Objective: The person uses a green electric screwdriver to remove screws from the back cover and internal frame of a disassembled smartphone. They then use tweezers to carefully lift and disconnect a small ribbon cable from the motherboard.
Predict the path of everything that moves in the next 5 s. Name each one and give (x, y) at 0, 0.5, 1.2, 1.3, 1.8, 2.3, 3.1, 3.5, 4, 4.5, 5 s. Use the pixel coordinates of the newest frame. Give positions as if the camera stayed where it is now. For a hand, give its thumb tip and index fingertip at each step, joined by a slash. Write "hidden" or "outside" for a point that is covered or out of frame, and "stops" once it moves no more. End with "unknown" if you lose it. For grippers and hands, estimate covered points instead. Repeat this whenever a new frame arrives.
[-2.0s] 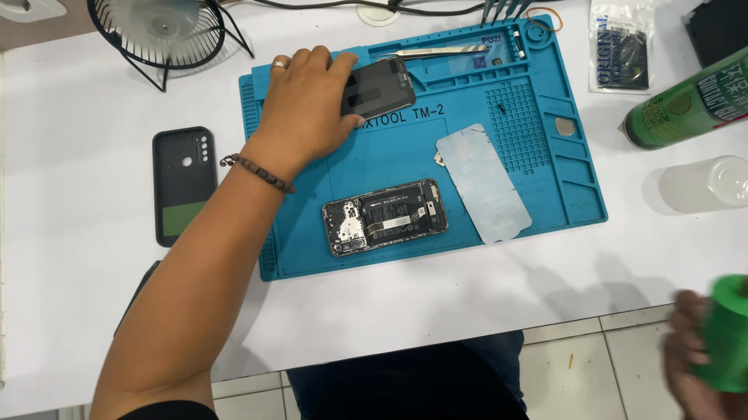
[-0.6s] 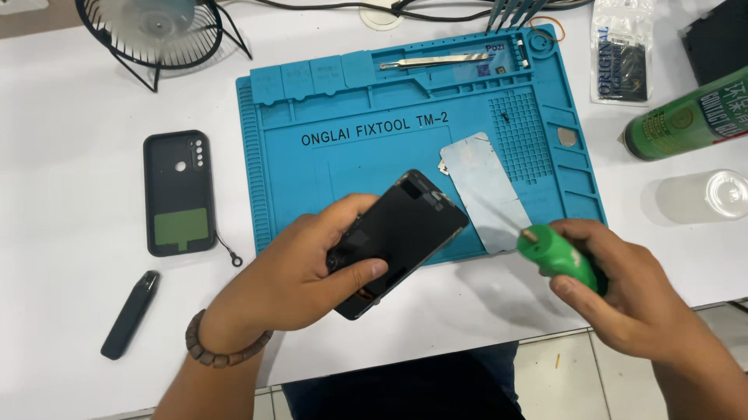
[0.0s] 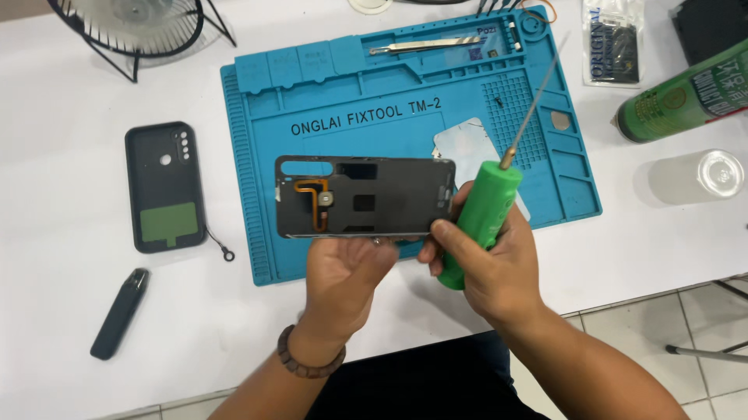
black phone back cover: (365, 197) (284, 199) (286, 206) (287, 210) (293, 214) (300, 217) (296, 213) (297, 214) (298, 216) (297, 211) (280, 200)
green electric screwdriver: (483, 216) (487, 272) (486, 273) (479, 271) (481, 267) (482, 259) (485, 258) (481, 259) (485, 260) (498, 256) (486, 281)
left hand: (394, 245)/(390, 198) (320, 210)/(307, 177) (328, 216)/(331, 208) (329, 218)/(332, 207) (336, 221)/(335, 201) (344, 228)/(342, 209) (342, 227)/(339, 204) (340, 226)/(339, 204) (341, 228)/(339, 210) (336, 235)/(339, 219) (326, 219)/(334, 200)
right hand: (437, 222)/(454, 205) (488, 293)/(481, 251) (485, 293)/(480, 254) (481, 293)/(476, 252) (484, 288)/(477, 251) (485, 279)/(478, 243) (488, 279)/(485, 240) (483, 280)/(478, 242) (487, 280)/(483, 241) (500, 276)/(495, 237) (486, 305)/(477, 259)

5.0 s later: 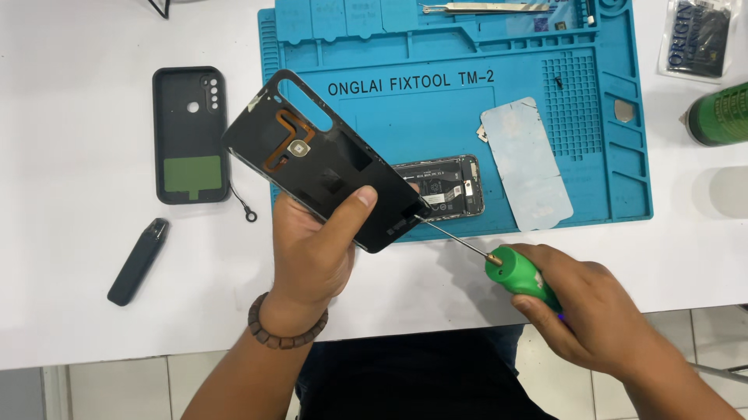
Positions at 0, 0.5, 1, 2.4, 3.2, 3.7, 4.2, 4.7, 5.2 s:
black phone back cover: (324, 163) (324, 162) (325, 164) (369, 196) (382, 209) (391, 217) (396, 221) (400, 227) (448, 277)
green electric screwdriver: (520, 275) (517, 273) (515, 269) (508, 259) (505, 249) (506, 241) (507, 236) (510, 229) (556, 195)
left hand: (371, 190)/(381, 171) (373, 188)/(373, 168) (376, 190)/(375, 173) (408, 226)/(410, 199) (418, 238)/(418, 209) (425, 246)/(424, 245) (427, 252)/(428, 230) (429, 259)/(426, 259) (440, 308)/(429, 306)
right hand: (518, 300)/(513, 251) (514, 295)/(514, 251) (511, 291)/(512, 249) (504, 281)/(502, 239) (501, 272)/(498, 230) (501, 264)/(501, 221) (503, 256)/(502, 218) (507, 249)/(505, 213) (513, 218)/(520, 176)

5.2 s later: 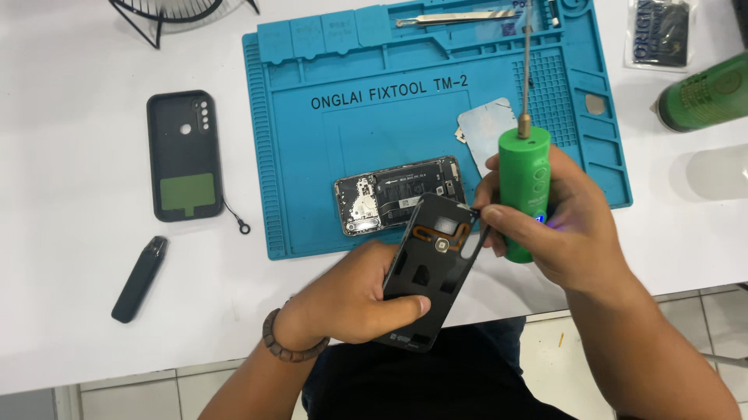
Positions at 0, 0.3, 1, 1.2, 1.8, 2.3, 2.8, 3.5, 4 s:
black phone back cover: (430, 272) (408, 208) (279, 204) (280, 211) (280, 215) (277, 212) (288, 214) (299, 216) (299, 217)
green electric screwdriver: (525, 187) (552, 170) (494, 269) (494, 262) (489, 265) (488, 265) (479, 265) (479, 259) (478, 257)
left hand: (425, 302)/(414, 302) (278, 281)/(392, 208) (321, 197)/(304, 166) (329, 202)/(314, 174) (330, 205)/(320, 181) (323, 202)/(312, 176) (332, 205)/(321, 179) (342, 206)/(322, 181) (339, 206)/(323, 180)
right hand: (487, 211)/(491, 171) (503, 182)/(521, 148) (493, 293)/(483, 245) (491, 284)/(487, 237) (484, 291)/(483, 242) (487, 286)/(476, 242) (476, 287)/(468, 244) (476, 281)/(467, 240) (474, 278)/(468, 240)

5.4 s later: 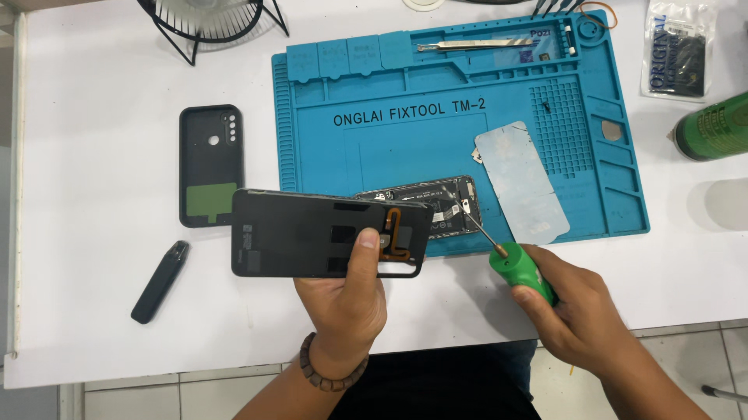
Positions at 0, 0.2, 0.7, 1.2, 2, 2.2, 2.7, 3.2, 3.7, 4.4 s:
black phone back cover: (331, 234) (334, 237) (335, 236) (339, 222) (361, 186) (405, 208) (413, 228) (405, 233) (408, 235) (405, 243)
green electric screwdriver: (520, 272) (507, 285) (505, 277) (528, 278) (548, 267) (540, 265) (539, 260) (540, 258) (533, 265) (534, 243)
left hand: (371, 232)/(361, 217) (374, 231)/(370, 222) (377, 230)/(375, 227) (381, 234)/(356, 201) (371, 203)/(374, 169) (410, 220)/(411, 191) (421, 239)/(429, 221) (414, 244)/(423, 231) (415, 246)/(422, 232) (410, 255)/(409, 255)
right hand: (520, 289)/(509, 253) (506, 306)/(498, 265) (500, 297)/(497, 259) (526, 298)/(517, 258) (543, 286)/(536, 247) (537, 284)/(526, 242) (531, 278)/(526, 237) (532, 277)/(527, 237) (524, 280)/(517, 242) (525, 259)/(521, 220)

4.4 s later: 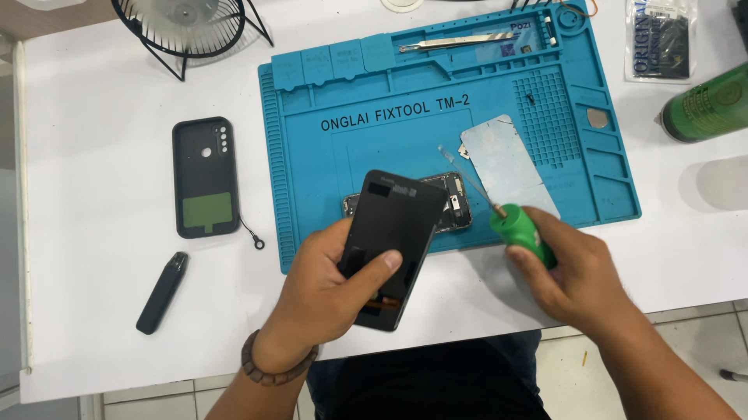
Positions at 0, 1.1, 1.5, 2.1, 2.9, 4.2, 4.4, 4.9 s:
black phone back cover: (389, 243) (318, 127) stops
green electric screwdriver: (522, 236) (503, 328) (465, 366) (526, 356) (545, 297) (487, 297) (489, 292) (489, 287)
opened smartphone body: (451, 203) (451, 203) (451, 203) (451, 203) (451, 203) (302, 181) (303, 183) (312, 184)
left hand: (394, 254)/(395, 254) (482, 244)/(480, 239) (434, 269)/(423, 271) outside (409, 236)/(399, 174) (306, 187)/(273, 155) (311, 189)/(283, 157) (319, 189)/(291, 157)
right hand: (514, 252)/(509, 214) (521, 331)/(466, 306) (479, 374)/(432, 355) (535, 371)/(493, 332) (553, 305)/(516, 270) (482, 314)/(472, 275) (483, 307)/(474, 273) (483, 302)/(476, 270)

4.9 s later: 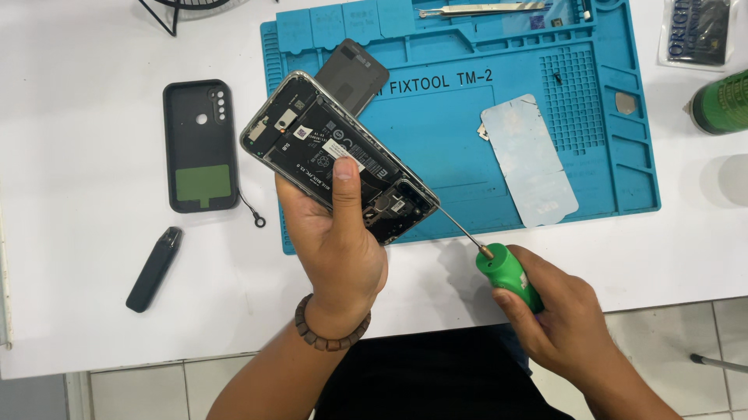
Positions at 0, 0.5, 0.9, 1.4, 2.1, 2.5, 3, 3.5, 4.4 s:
green electric screwdriver: (506, 275) (508, 272) (515, 262) (514, 277) (510, 273) (511, 270) (507, 264) (504, 262) (507, 271)
opened smartphone body: (339, 157) (346, 161) (360, 169) (355, 170) (365, 169) (368, 170) (379, 177) (384, 179) (374, 186)
left hand: (342, 164)/(308, 127) (350, 166)/(317, 132) (362, 174)/(327, 132) (362, 177)/(314, 133) (373, 176)/(333, 132) (377, 177)/(345, 138) (388, 184)/(352, 143) (393, 187)/(357, 144) (385, 199)/(340, 151)
right hand: (501, 291)/(492, 257) (501, 289)/(500, 252) (507, 279)/(509, 239) (509, 295)/(499, 257) (505, 288)/(501, 252) (506, 287)/(506, 251) (500, 282)/(505, 244) (497, 279)/(499, 242) (501, 291)/(498, 248)

